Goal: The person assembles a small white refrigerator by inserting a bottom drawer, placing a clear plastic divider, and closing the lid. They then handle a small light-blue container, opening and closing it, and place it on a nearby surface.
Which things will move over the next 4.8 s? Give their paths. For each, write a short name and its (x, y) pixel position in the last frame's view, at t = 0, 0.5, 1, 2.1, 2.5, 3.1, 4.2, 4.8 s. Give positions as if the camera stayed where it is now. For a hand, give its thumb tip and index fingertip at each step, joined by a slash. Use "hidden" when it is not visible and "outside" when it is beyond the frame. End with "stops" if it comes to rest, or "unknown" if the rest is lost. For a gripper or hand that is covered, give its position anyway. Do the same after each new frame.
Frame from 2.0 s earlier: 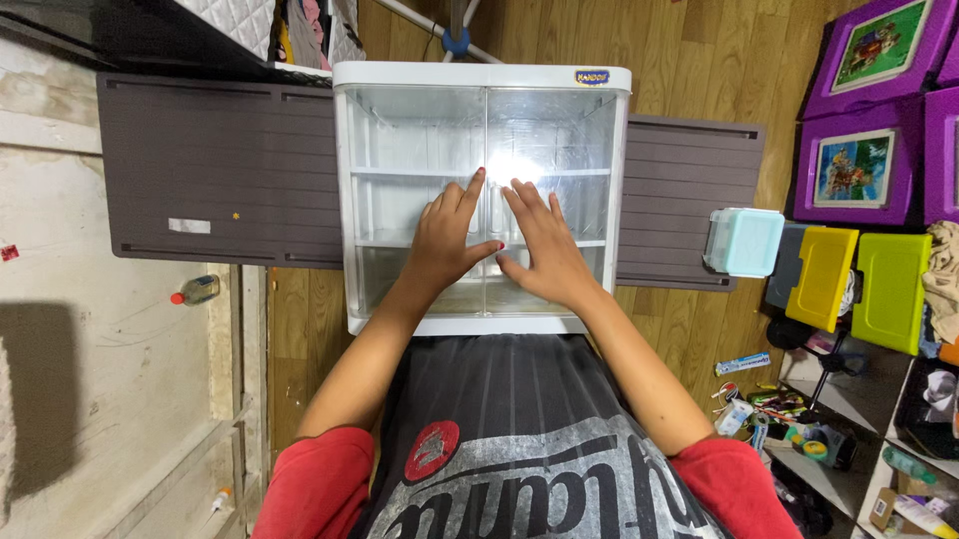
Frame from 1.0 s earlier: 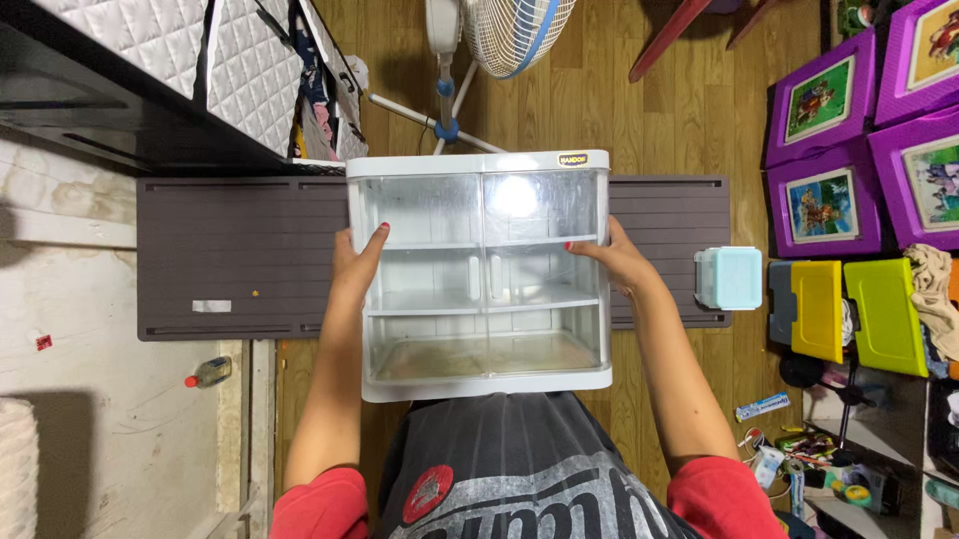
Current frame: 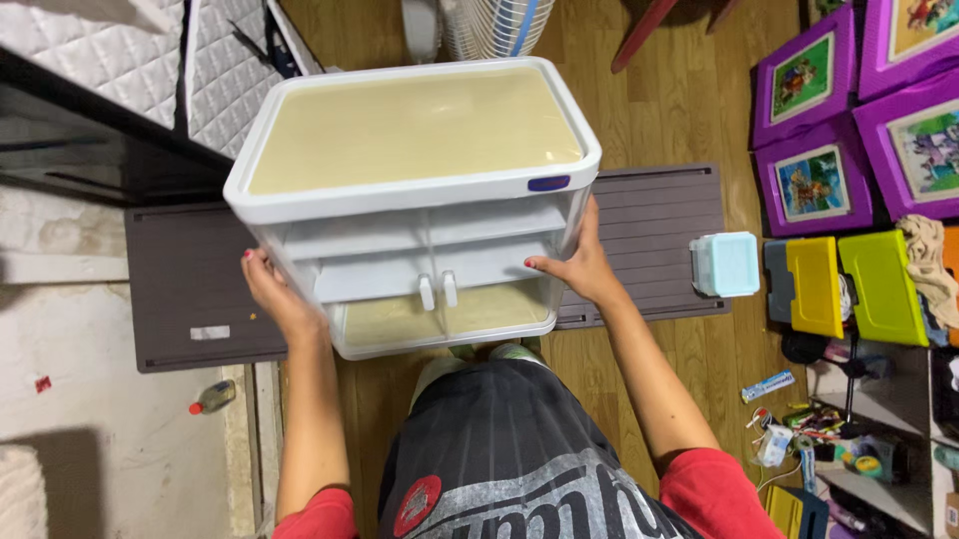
left hand: (255, 259)/(276, 251) (242, 287)/(263, 262) (214, 266)/(263, 245) (282, 304)/(288, 276) (290, 303)/(289, 275) (412, 330)/(418, 286) (595, 347)/(594, 307) (744, 369)/(755, 330)
right hand: (527, 265)/(578, 185) (524, 302)/(567, 217) (591, 225)/(559, 212) (579, 262)/(571, 211) (580, 264)/(572, 212) (506, 308)/(483, 263) (732, 367)/(758, 331) (841, 410)/(863, 377)

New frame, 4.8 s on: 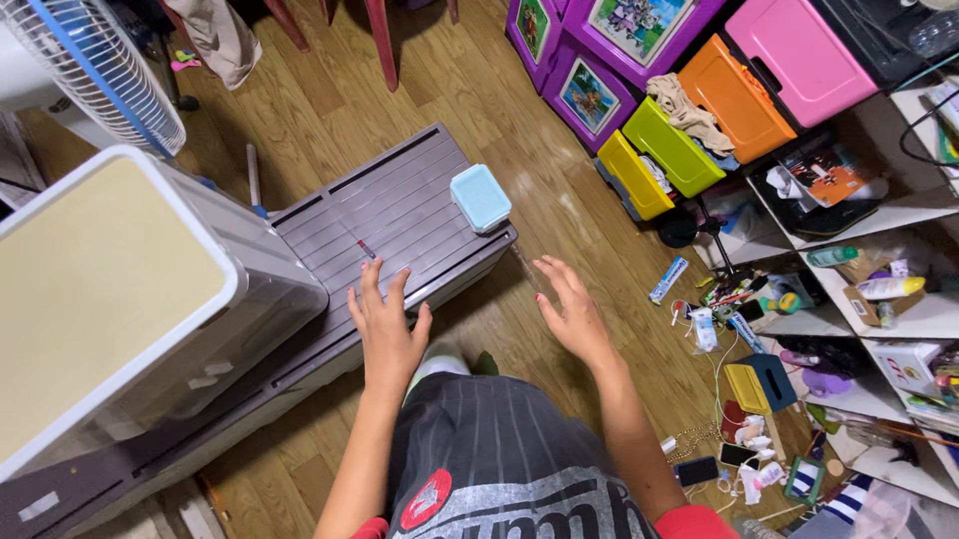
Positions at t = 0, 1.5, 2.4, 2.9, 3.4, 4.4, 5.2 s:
light-blue container lid: (481, 198) (473, 196) (405, 161) (402, 190) (411, 217) (360, 184) (351, 171)
left hand: (425, 307)/(405, 272) (382, 223)/(353, 201) (385, 192)/(352, 178) (385, 231)/(352, 218) (382, 231)/(352, 224) (281, 200)/(308, 184) (350, 217)/(347, 193)
right hand: (540, 298)/(539, 262) (477, 236)/(480, 176) (454, 180)/(389, 105) (453, 135)/(416, 128) (438, 182)/(423, 159) (389, 178)/(386, 142) (376, 164)/(372, 157)

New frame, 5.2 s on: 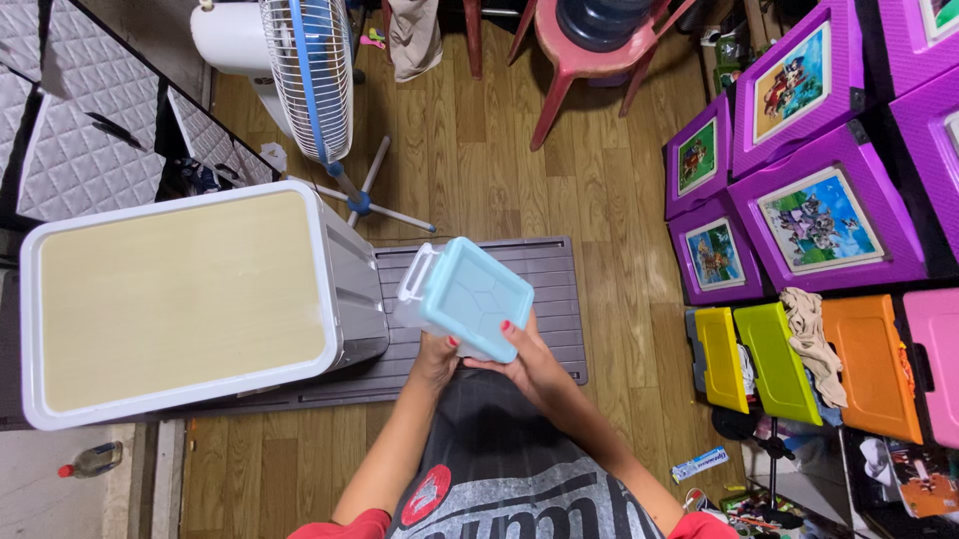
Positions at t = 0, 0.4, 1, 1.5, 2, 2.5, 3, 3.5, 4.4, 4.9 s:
light-blue container lid: (478, 299) (480, 302) (510, 298) (497, 303) (550, 274) (536, 285) (528, 296) (520, 310) stops
clear plastic tray with white sticker: (421, 304) (420, 302) (447, 305) (443, 311) (444, 312) (418, 316) (415, 329) (445, 323) (465, 346) (460, 340)
clear plastic tray with white latches: (439, 293) (438, 292) (471, 303) (470, 313) (458, 308) (430, 311) (426, 325) (477, 322) (494, 350) (485, 344)
left hand: (455, 340)/(459, 293) (443, 339)/(457, 291) (480, 334)/(470, 276) (473, 330)/(467, 284) (423, 321)/(446, 298) (393, 323)/(423, 294) (397, 334)/(415, 315) (458, 326)/(454, 299) (475, 351)/(475, 306) (484, 347)/(467, 293)
right hand: (507, 323)/(502, 294) (480, 361)/(521, 270) (487, 352)/(527, 258) (494, 351)/(516, 265) (588, 290)/(524, 271) (522, 308)/(547, 274) (524, 339)/(545, 293) (502, 307)/(519, 252) (486, 346)/(494, 292) (494, 328)/(498, 305)

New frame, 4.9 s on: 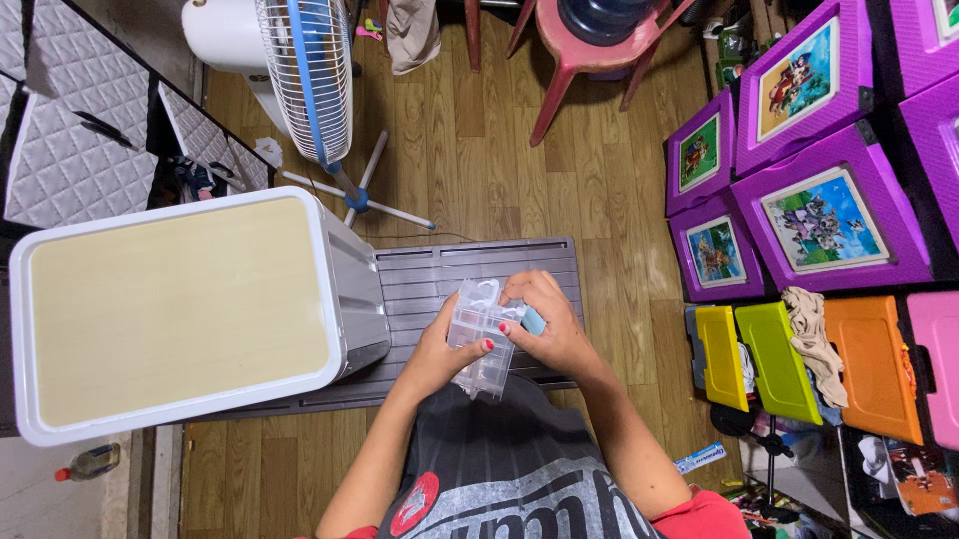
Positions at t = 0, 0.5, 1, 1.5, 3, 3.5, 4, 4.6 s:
clear plastic tray with white sticker: (468, 338) (464, 338) (467, 364) (480, 370) (425, 280) (449, 281) (445, 288) (444, 290)
clear plastic tray with white latches: (493, 343) (490, 341) (501, 370) (516, 374) (486, 283) (475, 276) (512, 279) (584, 328)
left hand: (492, 346)/(474, 291) (488, 342)/(468, 292) (472, 358)/(487, 329) (478, 359)/(492, 336) (404, 286)/(447, 258) (433, 282)/(461, 269) (439, 277)/(457, 266) (394, 276)/(451, 273)
right hand: (503, 327)/(506, 304) (507, 324)/(503, 302) (517, 327)/(502, 314) (500, 287)/(492, 293) (516, 312)/(502, 318) (522, 304)/(507, 312) (500, 312)/(532, 249) (512, 336)/(578, 281)

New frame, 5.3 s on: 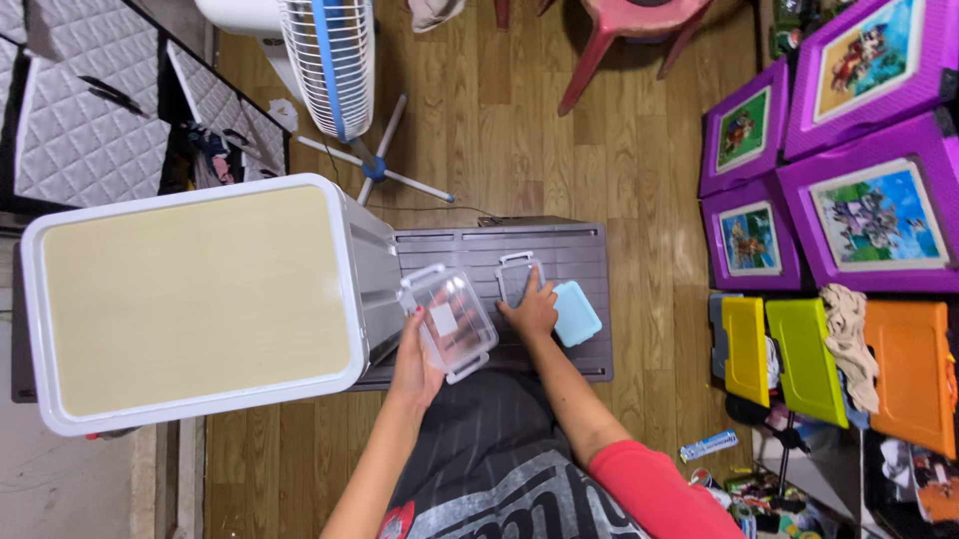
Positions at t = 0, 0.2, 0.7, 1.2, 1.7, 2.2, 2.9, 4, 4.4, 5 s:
light-blue container lid: (574, 313) (574, 313) (553, 307) (576, 328) stops
clear plastic tray with white sticker: (450, 322) (455, 336) (473, 331) (478, 328) (487, 334) (487, 334) (487, 334) (480, 341) (472, 339) (466, 310)
clear plastic tray with white latches: (520, 280) (522, 279) (513, 269) (513, 269) (513, 269) (513, 269) (513, 269) (514, 277) (514, 280) (538, 271)
left hand: (419, 309)/(447, 291) (423, 320)/(444, 309) (457, 315)/(460, 317) (472, 324)/(464, 323) (444, 351)/(447, 352) (453, 347)/(457, 342) (433, 344)/(443, 337) (468, 345)/(459, 349) (462, 343)/(452, 345) (452, 320)/(448, 307)
right hand: (497, 307)/(537, 265) (496, 304)/(538, 264) (554, 291)/(574, 280) (593, 336)/(605, 329) (583, 334)/(592, 326) (619, 343)/(614, 334) (648, 342)/(641, 331) (524, 282)/(550, 268) (532, 290)/(536, 284) (553, 272)/(548, 275)

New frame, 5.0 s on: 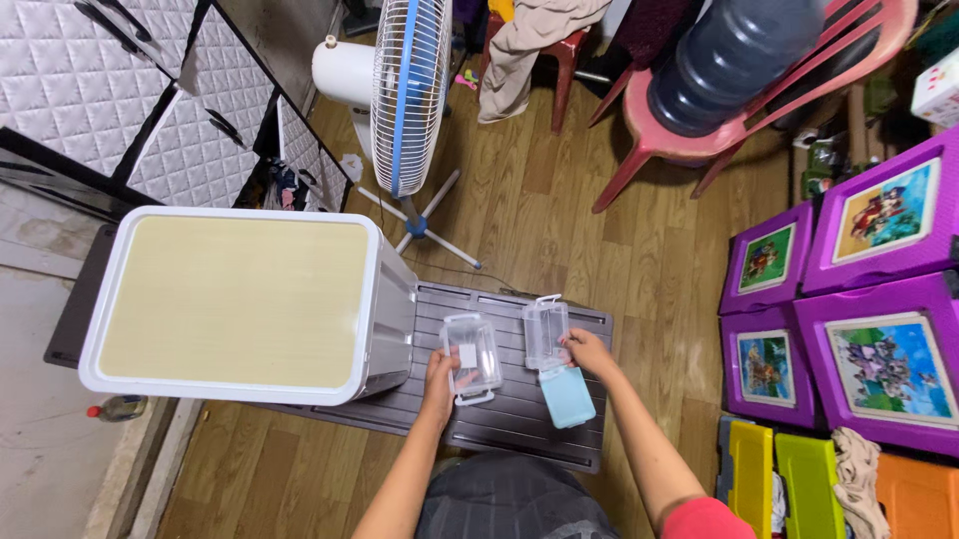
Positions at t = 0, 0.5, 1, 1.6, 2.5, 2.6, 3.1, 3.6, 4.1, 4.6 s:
clear plastic tray with white sticker: (470, 356) (503, 310) (536, 348) (530, 363) (544, 378) (545, 377) (539, 384) (508, 323) (512, 336) (515, 345)
clear plastic tray with white latches: (547, 334) (551, 326) (567, 337) (556, 341) (564, 359) (566, 361) (555, 371) (511, 311) (522, 318) (529, 326)
left hand: (455, 361)/(455, 350) (513, 346)/(487, 302) (544, 385)/(512, 319) (550, 407)/(505, 333) (552, 418)/(522, 340) (556, 419)/(526, 341) (556, 418)/(525, 342) (484, 314)/(508, 303) (483, 317)/(529, 308) (480, 321)/(530, 316)
right hand: (559, 336)/(554, 338) (581, 341)/(575, 338) (586, 357)/(588, 355) (576, 374)/(577, 370) (658, 369)/(602, 322) (653, 375)/(601, 333) (589, 379)/(566, 357) (601, 363)/(588, 320) (506, 383)/(578, 320) (558, 406)/(573, 331)

